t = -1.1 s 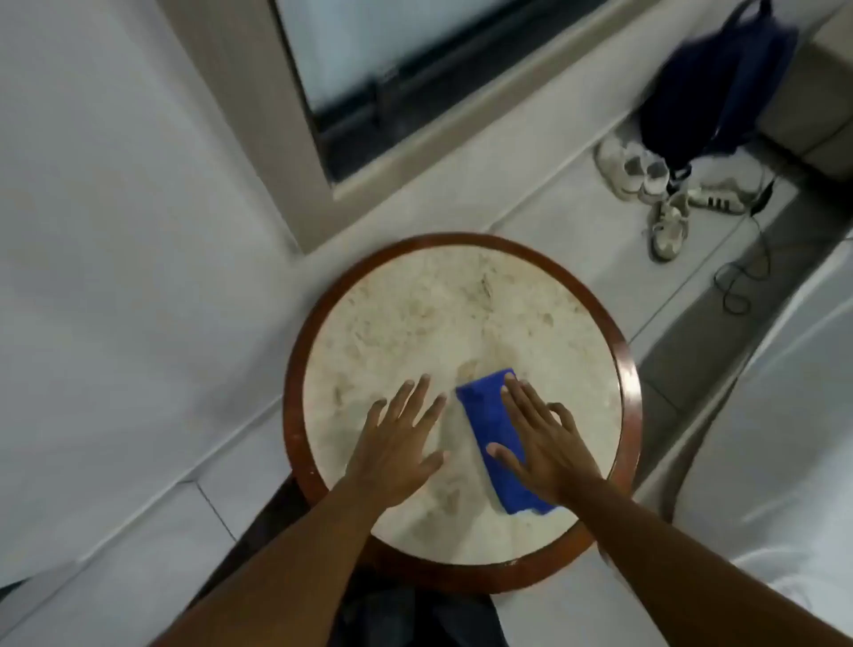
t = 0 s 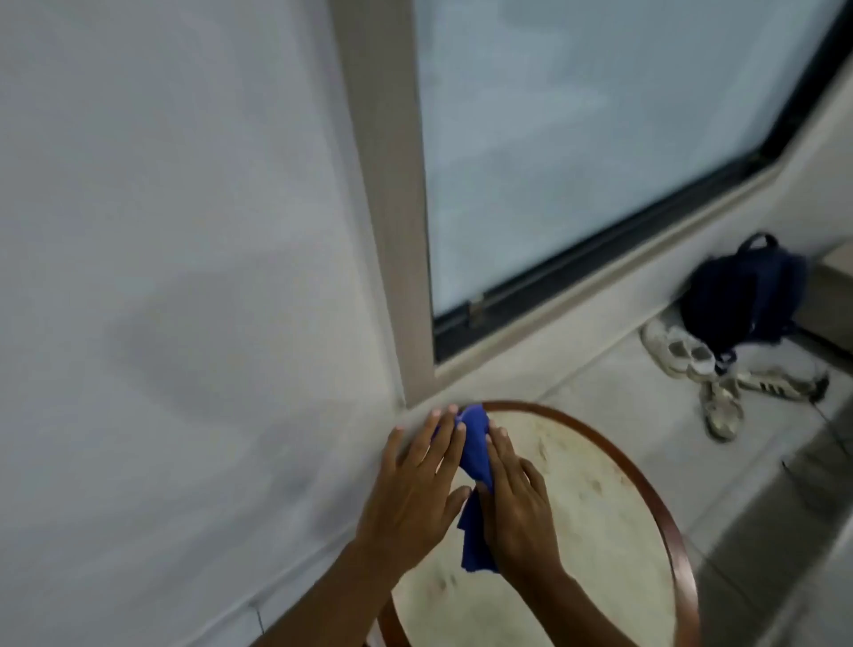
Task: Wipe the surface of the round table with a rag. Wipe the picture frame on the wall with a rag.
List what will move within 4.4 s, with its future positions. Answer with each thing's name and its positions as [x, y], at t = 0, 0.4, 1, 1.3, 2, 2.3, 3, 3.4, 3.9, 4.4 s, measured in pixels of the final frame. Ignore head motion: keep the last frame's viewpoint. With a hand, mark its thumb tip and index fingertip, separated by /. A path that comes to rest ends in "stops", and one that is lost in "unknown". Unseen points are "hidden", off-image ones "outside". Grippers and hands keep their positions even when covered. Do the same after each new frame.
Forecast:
blue rag: [476, 483] outside hidden hidden hidden hidden hidden hidden hidden hidden
left hand: [455, 472]/[439, 418] outside unknown
right hand: [476, 466]/[482, 418] outside unknown

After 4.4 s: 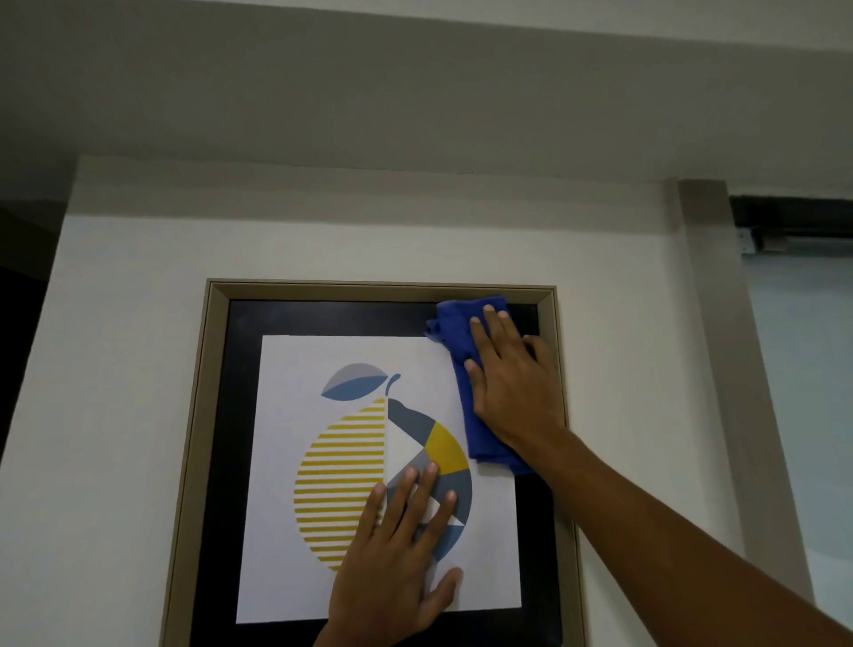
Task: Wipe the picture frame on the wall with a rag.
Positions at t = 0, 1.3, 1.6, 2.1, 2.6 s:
blue rag: [480, 384] [521, 431] [526, 598] [509, 369] [520, 584]
right hand: [480, 360]/[490, 321] [519, 412]/[537, 370] [523, 575]/[541, 524] [504, 351]/[526, 316] [518, 569]/[536, 518]

